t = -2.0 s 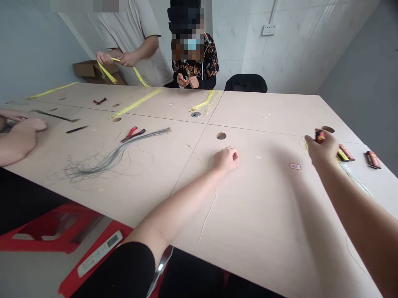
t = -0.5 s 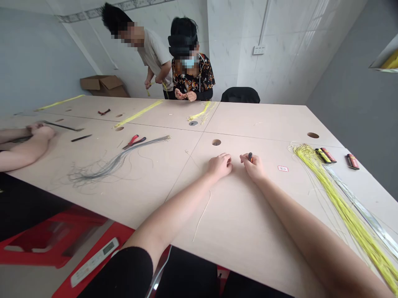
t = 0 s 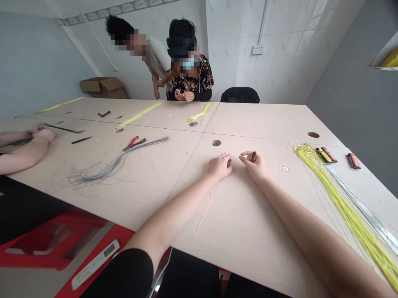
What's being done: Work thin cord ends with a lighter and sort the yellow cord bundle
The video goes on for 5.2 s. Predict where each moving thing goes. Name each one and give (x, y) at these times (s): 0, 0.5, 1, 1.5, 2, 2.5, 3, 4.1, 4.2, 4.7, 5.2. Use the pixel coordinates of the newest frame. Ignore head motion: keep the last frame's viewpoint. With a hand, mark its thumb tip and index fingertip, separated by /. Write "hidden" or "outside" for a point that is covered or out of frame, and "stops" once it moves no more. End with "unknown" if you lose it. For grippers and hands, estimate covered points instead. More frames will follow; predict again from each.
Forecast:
thin pale yellow cord: (199, 166) (199, 166) (199, 166) (199, 166) (199, 166) (199, 166) (199, 166) hidden hidden (187, 180) (188, 177)
left hand: (229, 165)/(230, 164) (229, 165)/(230, 164) (229, 165)/(231, 164) (229, 165)/(231, 164) (229, 166)/(230, 166) (228, 170)/(225, 169) (195, 153)/(190, 153) unknown

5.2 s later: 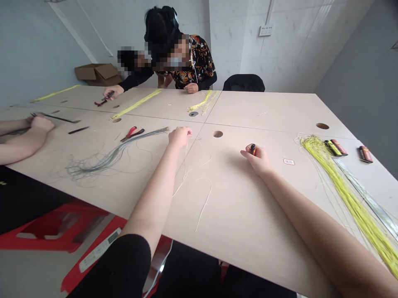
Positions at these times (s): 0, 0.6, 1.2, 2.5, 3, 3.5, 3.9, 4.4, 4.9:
black and orange lighter: (253, 150) (252, 150) (253, 150) (242, 160) (242, 158) (250, 152) stops
thin pale yellow cord: (187, 170) (186, 169) (222, 166) (229, 156) (229, 157) (225, 162) (231, 159) (231, 161) (230, 163)
left hand: (189, 136)/(192, 137) (193, 140)/(194, 139) (230, 146)/(228, 146) (233, 153)/(232, 153) (234, 152)/(232, 152) (232, 150)/(233, 144) (237, 155)/(239, 148) (241, 157)/(236, 156) (240, 154)/(239, 155)
right hand: (241, 152)/(250, 154) (240, 153)/(249, 155) (241, 150)/(250, 154) (239, 161)/(232, 158) (236, 159)/(234, 158) (239, 153)/(240, 156) (240, 151)/(241, 155) (241, 151)/(241, 154) (238, 152)/(236, 154)

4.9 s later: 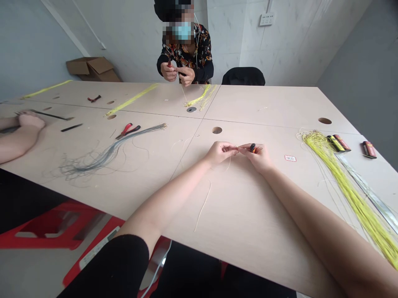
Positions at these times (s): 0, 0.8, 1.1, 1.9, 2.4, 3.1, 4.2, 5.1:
left hand: (240, 151)/(239, 152) (239, 151)/(237, 152) (239, 150)/(237, 152) (235, 153)/(231, 154) stops

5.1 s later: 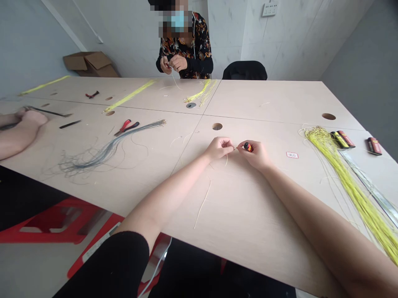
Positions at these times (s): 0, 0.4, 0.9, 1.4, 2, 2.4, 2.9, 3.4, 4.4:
left hand: (234, 149)/(230, 150) (233, 149)/(229, 151) (233, 149)/(229, 151) (233, 147)/(229, 150) (235, 149)/(231, 151) (233, 146)/(230, 150) (233, 139)/(234, 150) (230, 142)/(231, 152) (239, 150)/(233, 154)

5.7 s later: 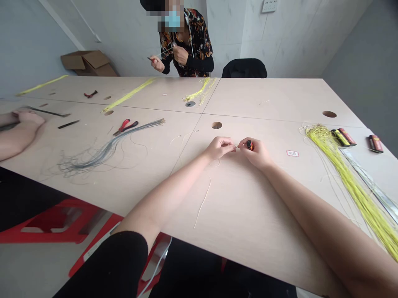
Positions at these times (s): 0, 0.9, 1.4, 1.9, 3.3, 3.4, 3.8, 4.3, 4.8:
thin pale yellow cord: (220, 160) (235, 142) (238, 141) stops
left hand: (236, 148)/(235, 153) (238, 137)/(235, 145) (242, 139)/(237, 148) (242, 140)/(237, 149) stops
right hand: (241, 148)/(240, 149) (240, 145)/(248, 151) (243, 141)/(244, 156) (243, 144)/(248, 159) (243, 146)/(248, 155) stops

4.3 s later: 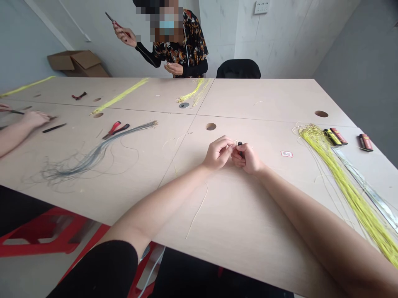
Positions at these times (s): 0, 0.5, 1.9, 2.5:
black and orange lighter: (240, 149) (240, 149) (252, 143) (253, 143)
right hand: (235, 148)/(242, 157) (235, 147)/(241, 156) (235, 142)/(235, 147) (238, 144)/(238, 144)

